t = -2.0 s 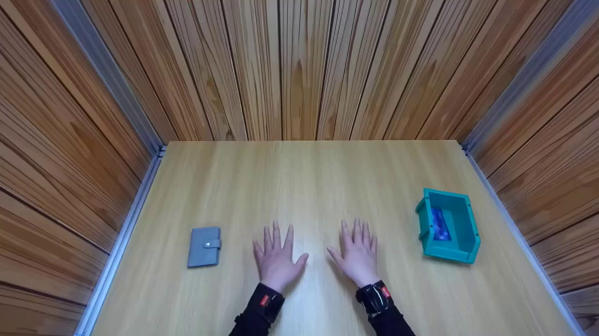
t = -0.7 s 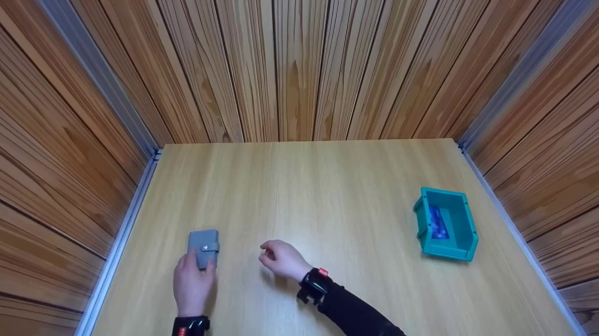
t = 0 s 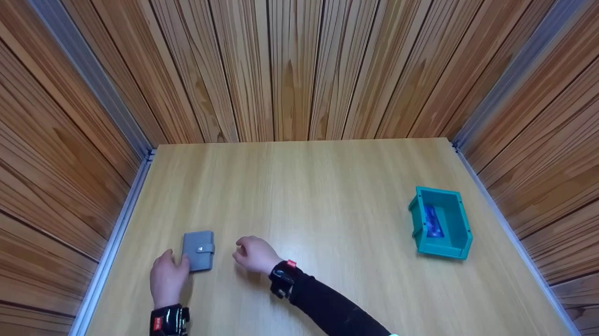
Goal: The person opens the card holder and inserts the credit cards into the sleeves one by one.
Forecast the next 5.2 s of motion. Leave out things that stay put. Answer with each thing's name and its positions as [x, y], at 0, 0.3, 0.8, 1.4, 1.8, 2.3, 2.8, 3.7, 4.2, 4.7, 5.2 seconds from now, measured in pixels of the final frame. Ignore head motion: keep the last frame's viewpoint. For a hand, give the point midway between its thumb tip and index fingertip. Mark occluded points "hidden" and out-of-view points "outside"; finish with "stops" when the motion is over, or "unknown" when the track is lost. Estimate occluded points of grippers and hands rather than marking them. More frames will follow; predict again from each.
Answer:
gray card holder: [197, 251] [198, 251] [198, 250] [206, 252] [210, 252] [220, 248] [240, 242] [290, 230] [309, 229] [317, 229] [321, 232]
left hand: [182, 255] [184, 255] [191, 257] [199, 258] [202, 258] [212, 254] [233, 248] [285, 236] [304, 235] [313, 235] [316, 239]
right hand: [240, 250] [235, 253] [228, 258] [229, 255] [230, 254] [239, 250] [258, 241] [308, 228] [327, 228] [336, 229] [340, 231]

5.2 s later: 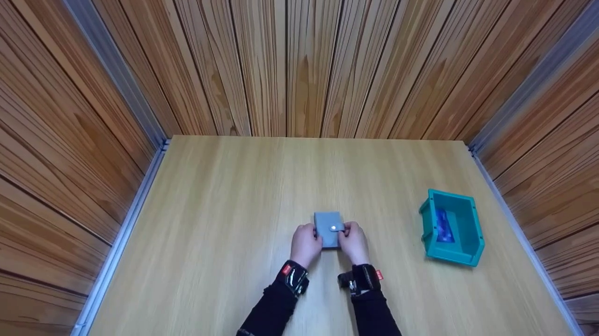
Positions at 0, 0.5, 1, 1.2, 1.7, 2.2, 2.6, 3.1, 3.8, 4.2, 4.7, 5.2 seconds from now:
right hand: [348, 230] [347, 231] [348, 230] [345, 229] [338, 230] [337, 231] [340, 227] [341, 226] [344, 224] [355, 226] [363, 228] [363, 229]

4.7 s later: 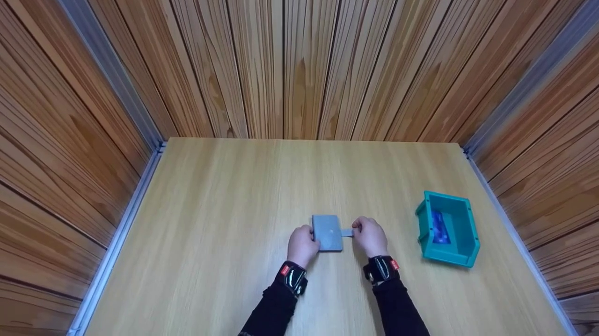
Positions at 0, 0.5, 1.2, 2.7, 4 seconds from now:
left hand: [320, 240] [319, 239] [319, 239] [344, 244] [344, 242]

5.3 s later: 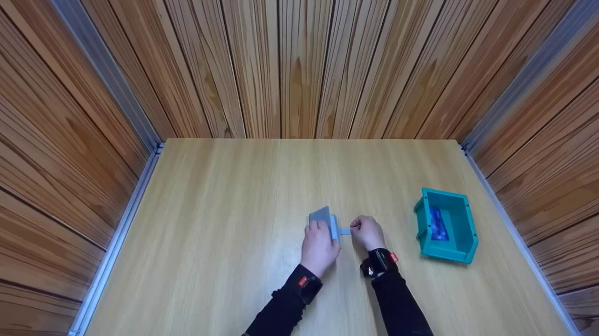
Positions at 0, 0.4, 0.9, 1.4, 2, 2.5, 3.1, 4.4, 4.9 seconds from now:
gray card holder: [324, 222] [326, 227] [324, 231] [320, 231] [317, 232] stops
left hand: [335, 235] [330, 234] [320, 234] [307, 235] [299, 240] [294, 245] [290, 247] stops

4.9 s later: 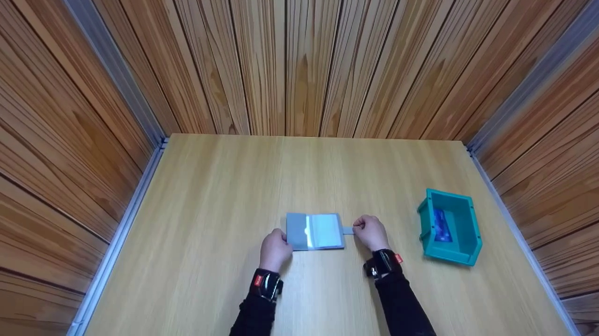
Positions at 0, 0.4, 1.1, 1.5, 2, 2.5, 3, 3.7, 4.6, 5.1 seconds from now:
right hand: [361, 229] [362, 228] [392, 216] [423, 214] [439, 215] [447, 218] [450, 223] stops

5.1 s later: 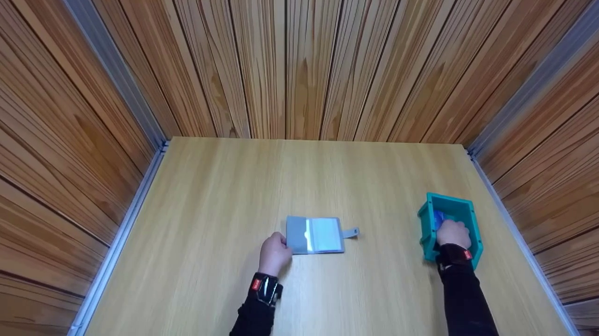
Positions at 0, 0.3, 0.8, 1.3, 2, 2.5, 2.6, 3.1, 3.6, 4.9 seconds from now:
blue credit card: [439, 219] [439, 220] [439, 219] [439, 219] [439, 222] [440, 222] [440, 222] [444, 219] [451, 211] [418, 203]
right hand: [450, 230] [450, 229] [452, 227] [451, 228] [447, 230] [451, 226] [452, 226] [458, 223] [462, 217] [429, 210]

